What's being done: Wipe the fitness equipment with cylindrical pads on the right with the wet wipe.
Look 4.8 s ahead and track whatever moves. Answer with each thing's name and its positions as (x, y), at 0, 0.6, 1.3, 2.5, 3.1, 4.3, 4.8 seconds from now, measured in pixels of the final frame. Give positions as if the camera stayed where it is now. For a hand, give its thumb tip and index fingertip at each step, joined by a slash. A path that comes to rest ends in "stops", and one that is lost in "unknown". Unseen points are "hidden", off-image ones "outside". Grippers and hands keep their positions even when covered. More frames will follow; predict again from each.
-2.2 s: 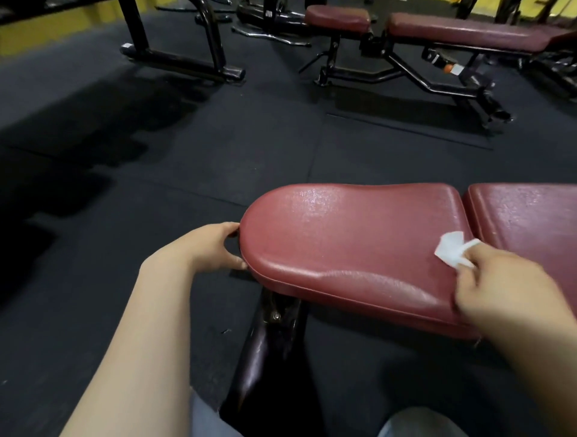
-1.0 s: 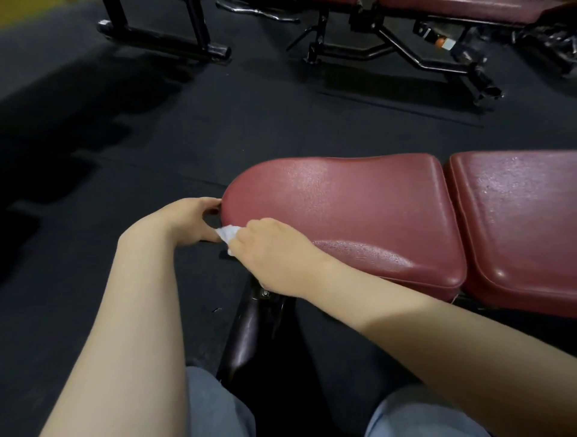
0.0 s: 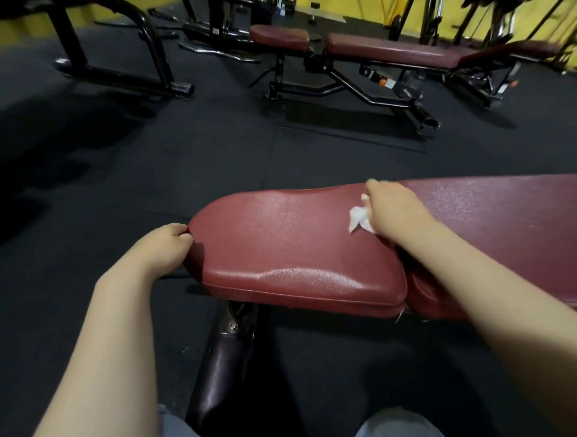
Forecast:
white wet wipe: (361, 217) (346, 177) (341, 176) (270, 277) (232, 277) (190, 235) (208, 190)
left hand: (183, 236)/(192, 226) (186, 231)/(193, 231) (186, 233)/(189, 223) (181, 230)/(193, 234) (177, 227)/(188, 243) (181, 267)/(189, 241) (192, 275)/(186, 243)
right hand: (360, 207)/(371, 199) (353, 176)/(356, 176) (343, 176)/(351, 178) (275, 274)/(282, 274) (238, 272)/(243, 271) (197, 230)/(198, 231) (221, 189)/(220, 190)

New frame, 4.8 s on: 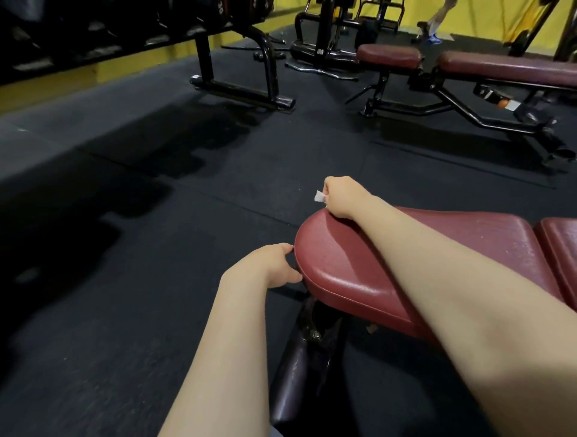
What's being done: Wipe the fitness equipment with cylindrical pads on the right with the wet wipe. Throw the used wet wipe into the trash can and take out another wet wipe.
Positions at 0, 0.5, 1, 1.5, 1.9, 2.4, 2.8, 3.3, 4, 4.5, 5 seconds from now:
white wet wipe: (320, 196) (293, 276) outside hidden hidden hidden hidden hidden hidden hidden hidden
left hand: (301, 275)/(295, 244) (253, 280)/(257, 251) (368, 254)/(366, 213) unknown
right hand: (334, 197)/(331, 197) (313, 267)/(309, 267) outside unknown

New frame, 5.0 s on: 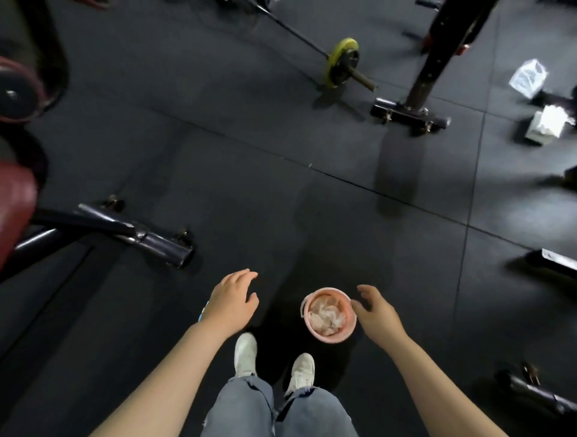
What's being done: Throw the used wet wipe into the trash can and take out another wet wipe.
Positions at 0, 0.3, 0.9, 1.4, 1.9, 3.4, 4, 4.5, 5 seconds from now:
blue wet wipe pack: (218, 313) (218, 313) (218, 313) (218, 313) (218, 314) (185, 284) (169, 273) (146, 262) outside
left hand: (254, 290)/(255, 270) (185, 314)/(183, 291) (107, 340)/(108, 322) (165, 319)/(162, 309) (180, 303)/(177, 292) (183, 294)/(174, 280) (162, 289)/(131, 278) (108, 279)/(94, 270) (42, 425)/(41, 418)
right hand: (353, 300)/(359, 285) (295, 287)/(299, 269) (182, 308)/(185, 291) (216, 306)/(217, 300) (223, 304)/(229, 302) (194, 272)/(193, 275) (189, 261)/(186, 267) (194, 254)/(183, 266) outside

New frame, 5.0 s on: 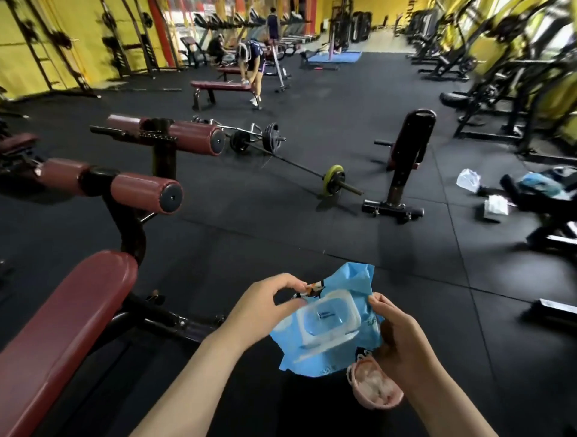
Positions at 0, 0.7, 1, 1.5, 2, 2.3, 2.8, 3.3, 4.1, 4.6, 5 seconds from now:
blue wet wipe pack: (327, 321) outside outside hidden hidden hidden outside hidden hidden hidden hidden
left hand: (305, 298)/(308, 291) (453, 436)/outside outside outside outside outside outside outside outside outside outside
right hand: (361, 299)/(359, 305) outside outside outside outside unknown

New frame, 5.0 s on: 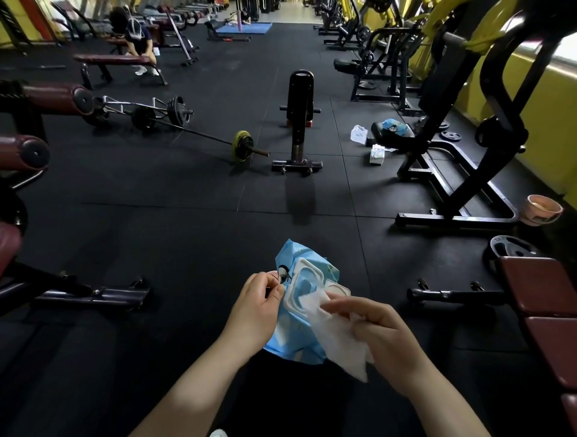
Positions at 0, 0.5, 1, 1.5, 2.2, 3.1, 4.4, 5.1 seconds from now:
blue wet wipe pack: (299, 302) (303, 307) (292, 307) (298, 311) (293, 316) (275, 295) (291, 301) (295, 306)
white wet wipe: (337, 333) (330, 346) (328, 347) (333, 354) (321, 339) (309, 315) (312, 359) (318, 354)
left hand: (277, 282)/(280, 293) (284, 288)/(282, 298) (273, 287)/(276, 298) (279, 290)/(284, 298) (275, 292)/(278, 291) (274, 288)/(273, 287) (284, 306)/(288, 295) (287, 306)/(291, 300)
right hand: (344, 328)/(320, 312) (303, 326)/(304, 306) (348, 347)/(301, 312) (316, 323)/(303, 324) (304, 304)/(305, 303) (329, 314)/(322, 289) (292, 307)/(297, 302) (307, 310)/(296, 303)

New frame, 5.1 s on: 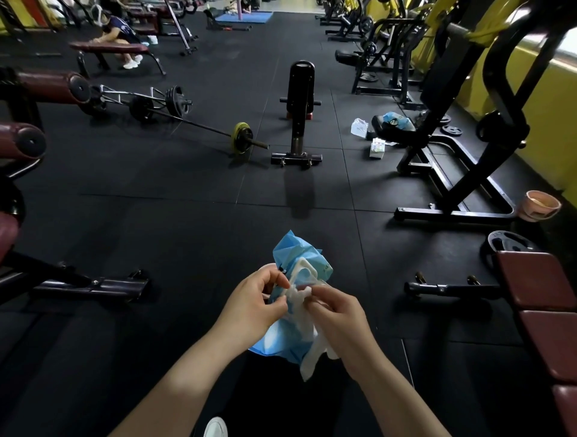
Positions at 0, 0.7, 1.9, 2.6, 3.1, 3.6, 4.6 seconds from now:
blue wet wipe pack: (292, 296) (294, 311) (296, 311) (303, 305) (301, 298) (304, 302) (294, 309)
left hand: (285, 296)/(289, 289) (285, 306)/(289, 296) (287, 296)/(290, 282) (294, 298)/(294, 296) (292, 293)/(294, 289) (285, 300)/(307, 298) (288, 307)/(292, 292)
right hand: (305, 300)/(294, 293) (303, 299)/(326, 300) (306, 301)/(325, 305) (318, 303)/(304, 306) (317, 298)/(307, 309) (320, 299)/(307, 300) (314, 304)/(304, 310)

